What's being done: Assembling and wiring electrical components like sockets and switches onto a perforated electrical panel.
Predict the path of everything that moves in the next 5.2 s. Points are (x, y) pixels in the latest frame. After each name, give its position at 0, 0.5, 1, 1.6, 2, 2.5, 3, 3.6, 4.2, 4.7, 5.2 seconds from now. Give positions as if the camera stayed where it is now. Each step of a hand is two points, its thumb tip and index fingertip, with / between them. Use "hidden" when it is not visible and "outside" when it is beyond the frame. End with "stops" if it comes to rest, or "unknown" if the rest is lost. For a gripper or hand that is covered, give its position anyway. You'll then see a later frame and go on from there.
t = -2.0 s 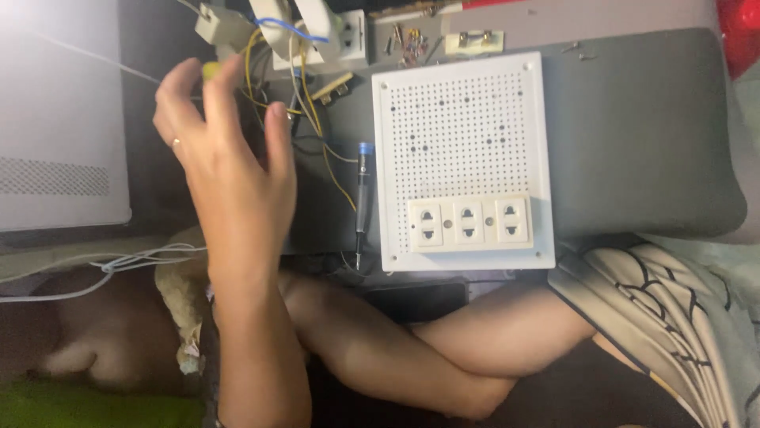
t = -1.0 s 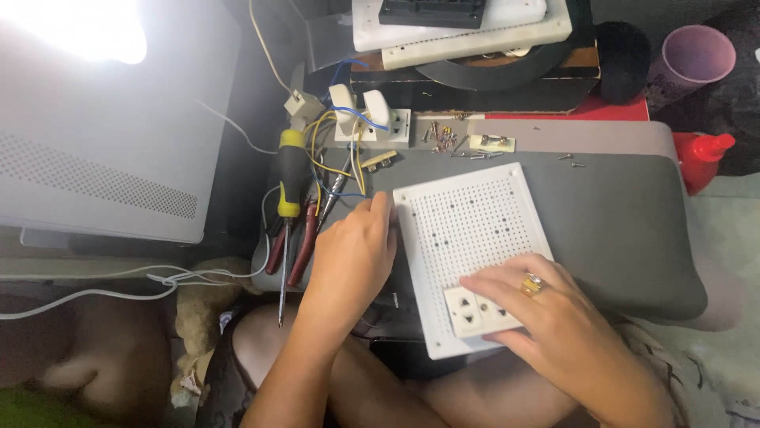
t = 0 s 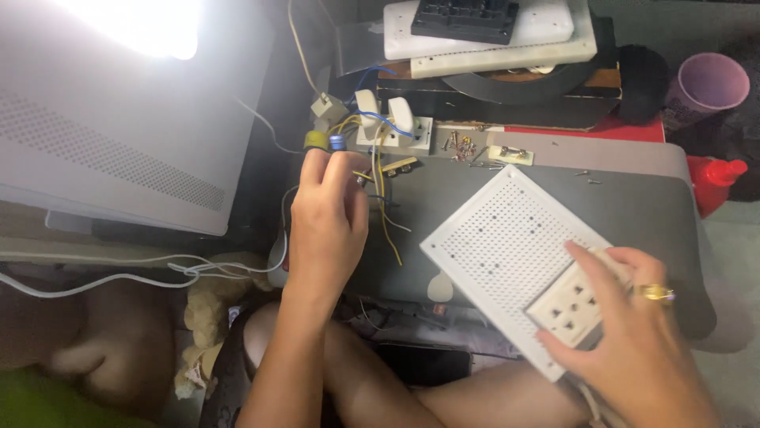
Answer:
white perforated panel with socket: (531, 269) (535, 267) (641, 261) (513, 278) (504, 243) (651, 197) (674, 203) (525, 265) (511, 253) (513, 248) (508, 247)
black precision screwdriver with blue cap: (337, 152) (348, 150) (357, 151) (383, 165) (392, 168) (443, 215) (482, 228) (395, 191) (430, 197) (398, 203) (407, 205)
left hand: (349, 191)/(365, 172) (349, 190)/(367, 172) (354, 189)/(375, 175) (372, 198)/(394, 186) (377, 202)/(398, 187) (430, 246)/(475, 209) (472, 251)/(506, 221) (380, 227)/(412, 203) (392, 200)/(400, 150) (377, 195)/(378, 179) (418, 203)/(412, 174)
right hand: (543, 343)/(570, 250) (567, 326)/(596, 237) (707, 375)/(683, 259) (565, 332)/(556, 266) (553, 289)/(545, 230) (687, 263)/(681, 184) (708, 181)/(690, 172) (569, 309)/(582, 238) (534, 301)/(549, 232) (539, 300)/(554, 235) (527, 274)/(544, 218)

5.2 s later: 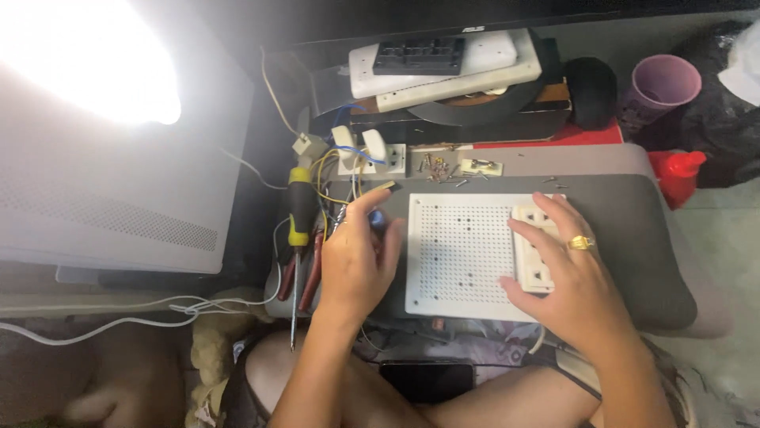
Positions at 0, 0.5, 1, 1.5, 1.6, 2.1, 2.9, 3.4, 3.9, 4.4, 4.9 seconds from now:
black precision screwdriver with blue cap: (376, 228) (379, 221) (405, 210) (408, 208) (411, 213) (421, 223) (450, 269) stops
small metal screw: (562, 187) (562, 187) (562, 187) (562, 187) (562, 187) (562, 187) (562, 187) (558, 168) (522, 176) (510, 160) (510, 160)
left hand: (394, 225)/(384, 199) (381, 226)/(391, 208) (382, 231)/(401, 201) (388, 229)/(400, 216) (401, 227)/(401, 223) (409, 233)/(415, 225) (416, 265)/(455, 228) (416, 265)/(453, 230) (416, 265)/(455, 229) (416, 264)/(454, 230) (410, 266)/(455, 233)
right hand: (505, 280)/(511, 227) (512, 276)/(512, 224) (514, 279)/(513, 231) (512, 276)/(510, 230) (510, 276)/(509, 229) (500, 275)/(504, 229) (568, 237)/(573, 189) (590, 192)/(578, 165) (572, 180)/(552, 157) (567, 185)/(540, 162) (572, 185)/(541, 163)

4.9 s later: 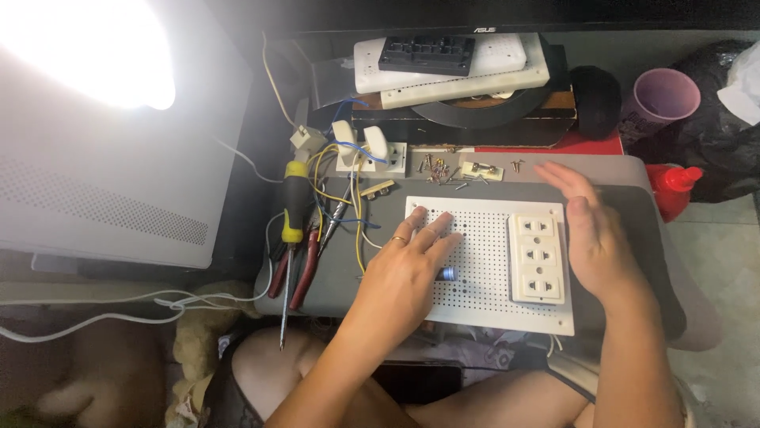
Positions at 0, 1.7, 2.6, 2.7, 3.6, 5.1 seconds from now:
white perforated panel with socket: (486, 265) hidden hidden (628, 215) (576, 237) (493, 273)
black precision screwdriver with blue cap: (444, 273) (369, 256) stops
left hand: (407, 268)/(454, 236) (525, 353)/(541, 297) (509, 280)/(510, 231) (500, 268)/(494, 215) (483, 314)/(480, 260) (397, 194)/(397, 202)

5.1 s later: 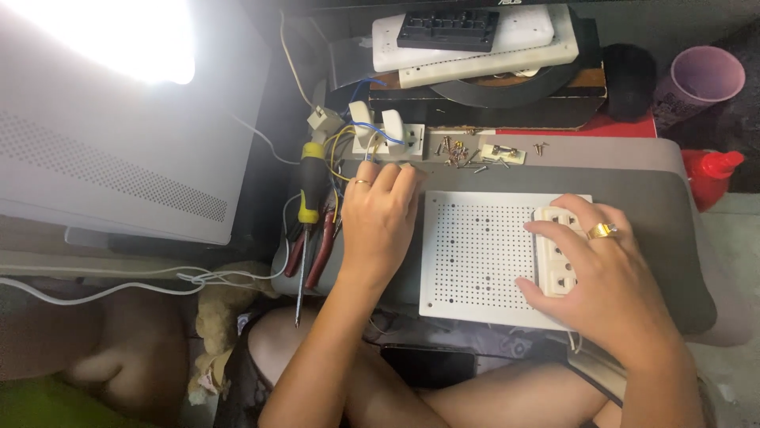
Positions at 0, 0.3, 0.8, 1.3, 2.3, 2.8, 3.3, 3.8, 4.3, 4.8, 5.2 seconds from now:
white switch with yellow and white wires: (393, 126) (393, 126) (393, 126) (389, 129) (491, 244) (517, 242) (556, 255) (559, 253) (576, 245) (557, 245) (561, 257)
left hand: (412, 178)/(411, 186) (409, 194)/(435, 174) (356, 172)/(376, 147) (395, 172)/(404, 152) (481, 269)/(490, 231) (499, 267)/(496, 254) (494, 254)/(502, 232) (484, 307)/(486, 282) (460, 308)/(463, 298) (477, 314)/(478, 325) (479, 312)/(463, 308)
right hand: (524, 283)/(528, 230) (518, 285)/(526, 228) (500, 281)/(514, 220) (503, 279)/(514, 221) (519, 300)/(518, 231) (516, 283)/(536, 219) (561, 278)/(565, 221) (569, 275)/(563, 220) (592, 266)/(583, 221) (582, 261)/(559, 218) (592, 272)/(570, 236)

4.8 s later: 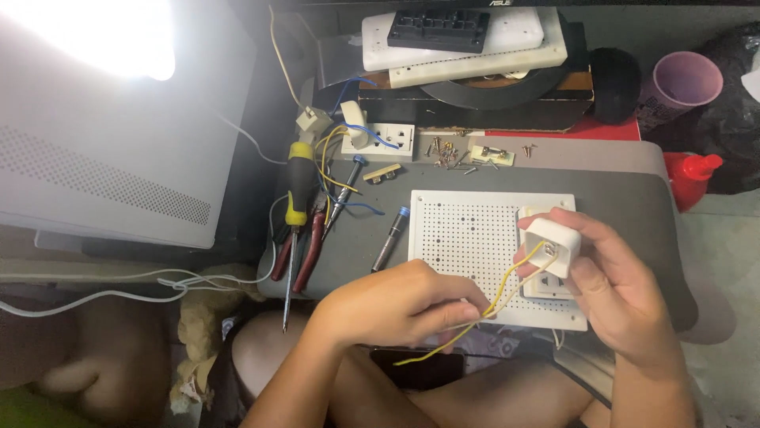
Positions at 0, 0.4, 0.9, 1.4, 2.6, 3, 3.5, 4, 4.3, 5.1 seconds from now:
white switch with yellow and white wires: (551, 247) (555, 259) (608, 265) (614, 263) (640, 251) (616, 265) (585, 286) (603, 283) stops
left hand: (473, 317)/(473, 328) (474, 315)/(458, 310) (452, 291)/(441, 291) (463, 272)/(454, 276) (471, 333)/(455, 266) (436, 329)/(446, 300) (479, 358)/(442, 337) (477, 332)/(478, 320) (467, 318)/(460, 317) (474, 324)/(467, 317)
right hand: (574, 262)/(552, 220) (585, 274)/(563, 238) (650, 281)/(624, 245) (656, 283)/(639, 245) (665, 284)/(666, 229) (639, 297)/(634, 241) (605, 314)/(604, 259) (614, 312)/(623, 260) (612, 302)/(632, 259) (612, 307)/(630, 264)

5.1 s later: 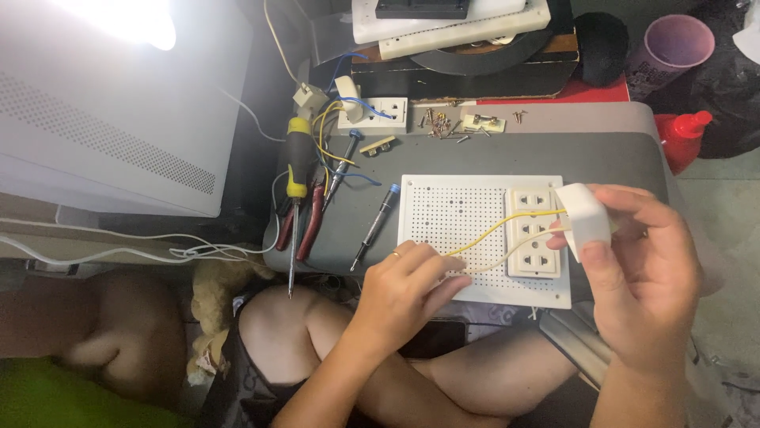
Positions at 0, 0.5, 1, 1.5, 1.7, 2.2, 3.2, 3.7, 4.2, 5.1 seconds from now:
white switch with yellow and white wires: (583, 221) (610, 225) (627, 219) (628, 223) (625, 226) (616, 229) (605, 241) (583, 241) stops
left hand: (464, 274)/(457, 267) (453, 250)/(448, 257) (464, 246)/(461, 248) (435, 288)/(442, 282) (432, 303)/(443, 291) (458, 265)/(447, 274) (468, 257)/(460, 262) (462, 252)/(454, 263) (476, 290)/(486, 283) (439, 265)/(446, 269)
right hand: (588, 241)/(605, 201) (614, 248)/(636, 206) (629, 241)/(657, 198) (629, 247)/(656, 203) (628, 249)/(652, 206) (622, 252)/(641, 208) (610, 263)/(622, 218) (587, 262)/(596, 223) stops

